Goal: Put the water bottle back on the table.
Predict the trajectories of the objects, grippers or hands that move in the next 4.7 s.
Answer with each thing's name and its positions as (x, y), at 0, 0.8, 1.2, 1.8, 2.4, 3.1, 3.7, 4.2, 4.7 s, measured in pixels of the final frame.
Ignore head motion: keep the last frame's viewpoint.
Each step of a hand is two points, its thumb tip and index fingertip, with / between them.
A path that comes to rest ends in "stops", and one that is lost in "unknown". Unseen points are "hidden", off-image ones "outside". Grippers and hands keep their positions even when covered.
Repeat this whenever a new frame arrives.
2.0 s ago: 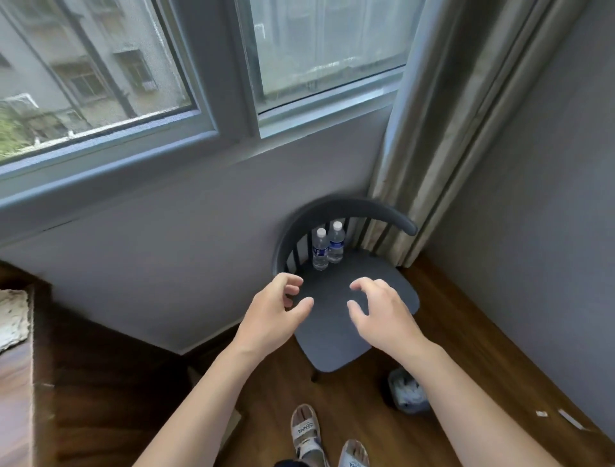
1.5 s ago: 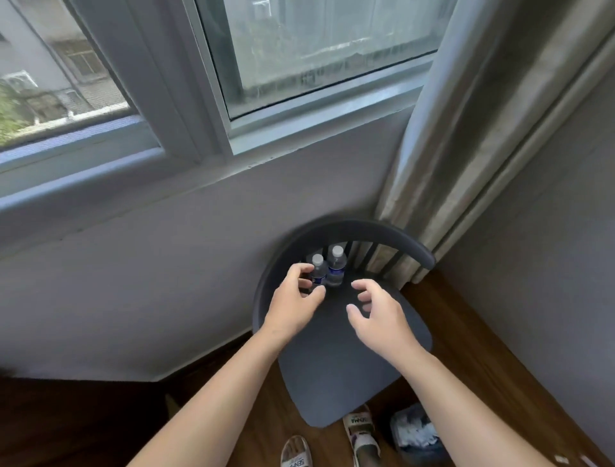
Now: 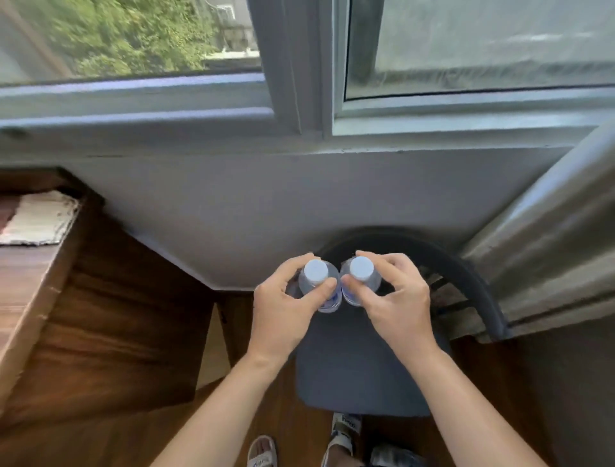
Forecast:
clear water bottle with blue label: (322, 285) outside outside outside outside outside outside stops
clear water bottle with blue label: (359, 281) outside outside outside outside outside outside stops
left hand: (331, 283)/(317, 258) outside outside outside outside outside outside outside outside
right hand: (348, 279)/(358, 256) outside outside outside outside outside outside outside outside

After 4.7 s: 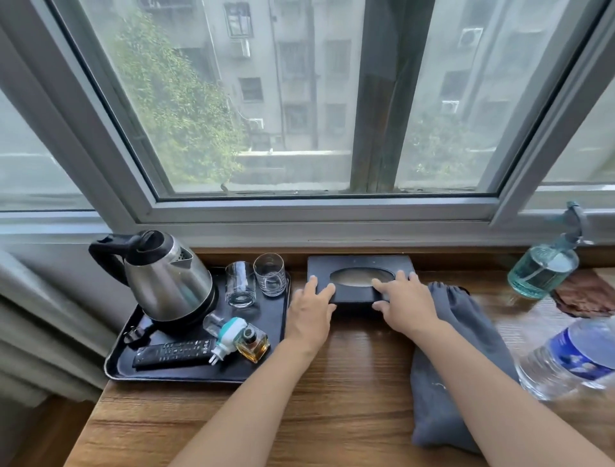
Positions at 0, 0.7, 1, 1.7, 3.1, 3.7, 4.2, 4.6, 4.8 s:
clear drinking glass: (240, 284) (240, 284) (240, 284) (240, 284) (238, 275) (226, 279) (224, 285) (235, 269) (235, 272)
left hand: (330, 303)/(329, 283) (329, 302)/(323, 281) (269, 278)/(259, 244) (262, 274)/(258, 246) (251, 281)/(224, 267) (242, 297)/(216, 261) (219, 304)/(211, 268) (223, 307)/(215, 269) (231, 308)/(214, 269)
right hand: (374, 300)/(374, 281) (370, 297)/(376, 278) (297, 317)/(302, 292) (263, 298)/(287, 262) (264, 281)/(259, 251) (232, 314)/(249, 270) (238, 304)/(237, 260) (232, 283)/(225, 247) (236, 281)/(224, 251)

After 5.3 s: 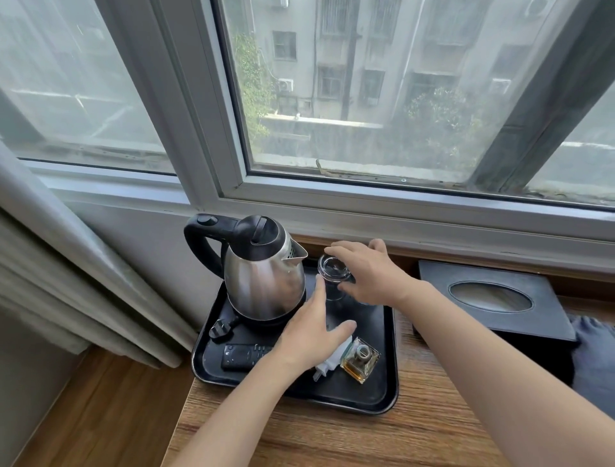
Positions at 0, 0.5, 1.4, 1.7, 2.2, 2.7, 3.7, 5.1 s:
white and teal plug-in mosquito repeller: (333, 357) (333, 357) (333, 357) (331, 350) (328, 339) (326, 336) (236, 326) (229, 323)
small amber perfume bottle: (360, 360) (360, 360) (358, 358) (356, 360) (350, 354) (355, 358) (279, 342) (264, 340)
black remote control: (253, 357) (275, 361) (260, 370) (242, 363) stops
left hand: (353, 319)/(319, 267) (273, 370)/(288, 337) (235, 365)/(261, 342) (330, 380)/(330, 329) (321, 380)/(325, 329) (314, 362)/(319, 327) (224, 339)/(228, 306) (332, 397)/(333, 355)
right hand: (341, 283)/(328, 246) (370, 393)/(369, 338) (359, 372)/(362, 348) (358, 371)/(360, 351) (353, 369)/(355, 337) (357, 376)/(360, 343) (282, 357)/(285, 327) (384, 405)/(394, 383)

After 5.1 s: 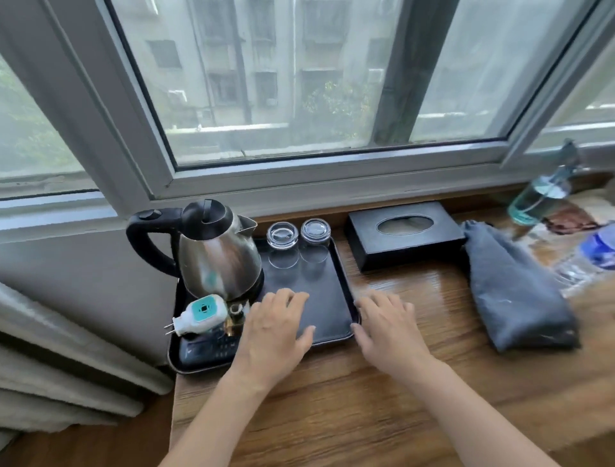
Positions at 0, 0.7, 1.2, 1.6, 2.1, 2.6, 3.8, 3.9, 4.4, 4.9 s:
grey drawstring bag: (517, 289) (517, 289) (513, 282) (509, 286) (440, 264) (313, 220) (300, 236) (299, 235) (300, 242) (308, 245)
left hand: (311, 335)/(302, 304) (477, 285)/(466, 271) (520, 271)/(496, 269) (496, 285)/(498, 275) (428, 269)/(424, 256) (292, 235)/(298, 228) (329, 295)/(274, 249) (326, 291)/(278, 244) (322, 284)/(282, 237) (311, 282)/(308, 194)
right hand: (353, 327)/(356, 309) (520, 283)/(522, 270) (524, 292)/(521, 278) (534, 287)/(534, 272) (467, 295)/(477, 243) (316, 256)/(348, 208) (322, 293)/(333, 223) (325, 291)/(326, 208) (313, 258)/(294, 206) (316, 250)/(313, 195)

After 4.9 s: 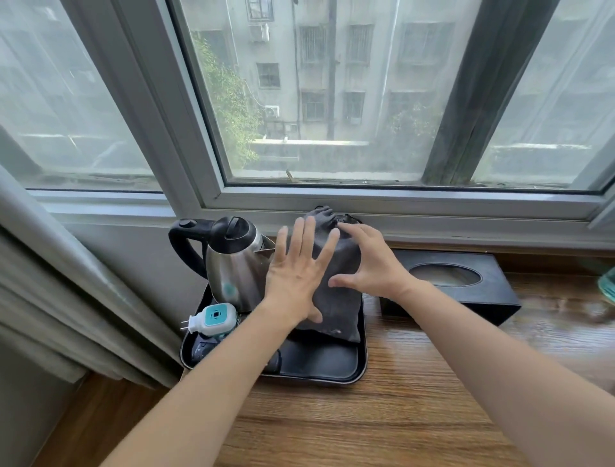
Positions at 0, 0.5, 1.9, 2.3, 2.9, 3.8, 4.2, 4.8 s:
clear water bottle with blue label: outside outside outside outside (509, 335) (382, 308) (385, 312) (294, 306)
clear water bottle with blue label: outside outside outside outside outside (446, 319) (442, 319) (343, 331)
left hand: (320, 314)/(329, 226) (322, 320)/(312, 240) outside outside (593, 381)/(558, 341) (417, 354)/(384, 312) (420, 358)/(395, 321) (326, 348)/(284, 332)
right hand: (329, 283)/(339, 226) (327, 323)/(338, 247) outside outside outside (422, 343)/(440, 313) (419, 338)/(434, 310) (329, 355)/(336, 323)

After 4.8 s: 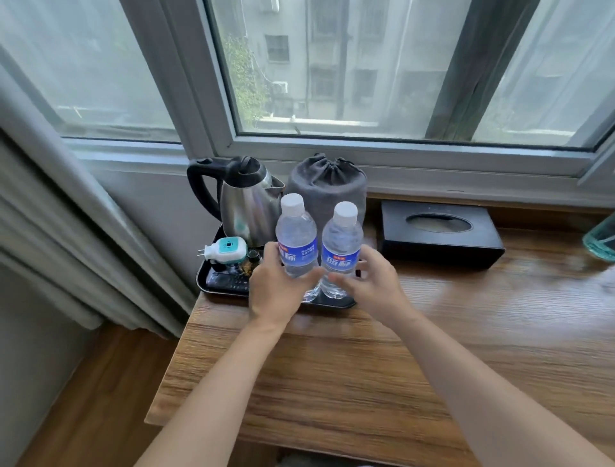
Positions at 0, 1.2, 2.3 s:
left hand: (326, 270)/(289, 257) (312, 286)/(298, 254) (311, 287)/(301, 260)
right hand: (327, 275)/(335, 250) (326, 291)/(336, 261) (328, 289)/(337, 257)

